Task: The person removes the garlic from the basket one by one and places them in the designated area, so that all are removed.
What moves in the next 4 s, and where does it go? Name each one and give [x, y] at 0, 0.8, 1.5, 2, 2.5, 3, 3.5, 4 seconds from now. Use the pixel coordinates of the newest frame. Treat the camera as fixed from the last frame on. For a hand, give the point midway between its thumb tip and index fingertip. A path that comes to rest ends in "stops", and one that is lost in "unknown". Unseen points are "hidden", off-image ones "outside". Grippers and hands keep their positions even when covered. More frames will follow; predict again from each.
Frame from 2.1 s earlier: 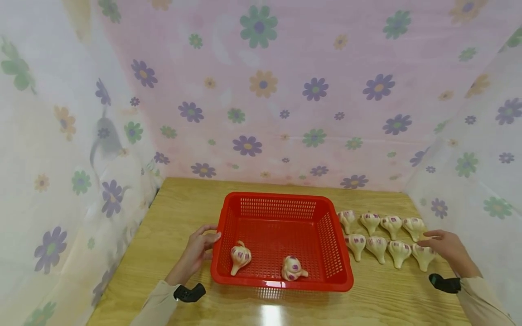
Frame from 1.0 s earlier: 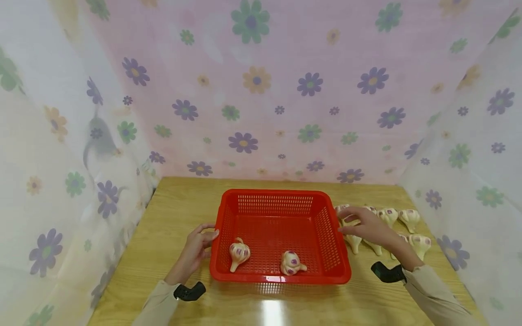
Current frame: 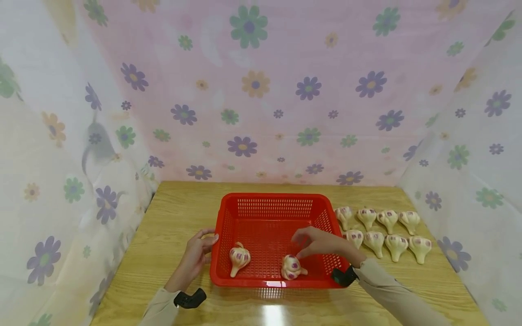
white garlic bulb with purple marks: [291, 267] [290, 268] [290, 265] [296, 255] [308, 244] [323, 235] [338, 234] [350, 238]
right hand: [299, 252] [287, 267] [291, 267] [297, 256] [309, 246] [326, 237] [341, 235] [354, 236]

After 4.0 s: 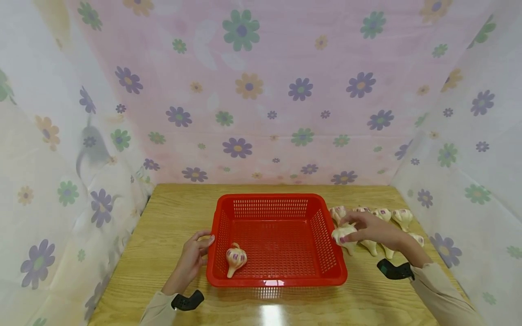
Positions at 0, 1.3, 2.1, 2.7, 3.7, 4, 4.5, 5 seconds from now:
white garlic bulb with purple marks: [344, 235] [359, 258] [357, 268] stops
right hand: [348, 234] [364, 251] [360, 260] [359, 258] [360, 251] [358, 238] [334, 224] [308, 227]

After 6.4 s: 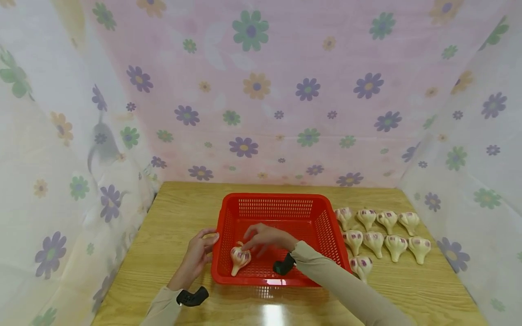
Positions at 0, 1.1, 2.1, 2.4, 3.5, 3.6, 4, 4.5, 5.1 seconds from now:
white garlic bulb with purple marks: [241, 257] [237, 258] [258, 251] [274, 244] [328, 240] [332, 241] [347, 244] [358, 249] [373, 257]
right hand: [248, 246] [240, 255] [259, 247] [276, 240] [332, 234] [337, 234] [352, 238] [362, 239] [375, 247]

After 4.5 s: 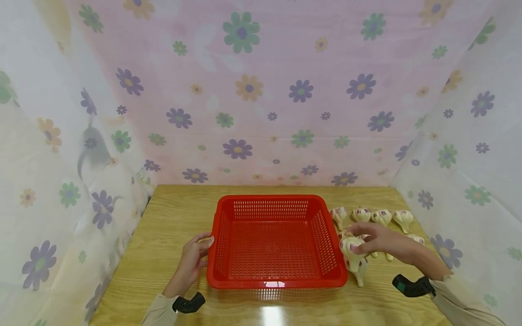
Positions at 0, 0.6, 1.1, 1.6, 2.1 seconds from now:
white garlic bulb with purple marks: [352, 249] [368, 257] [378, 262] [381, 269] hidden
right hand: [357, 239] [369, 247] [380, 254] [383, 260] unknown

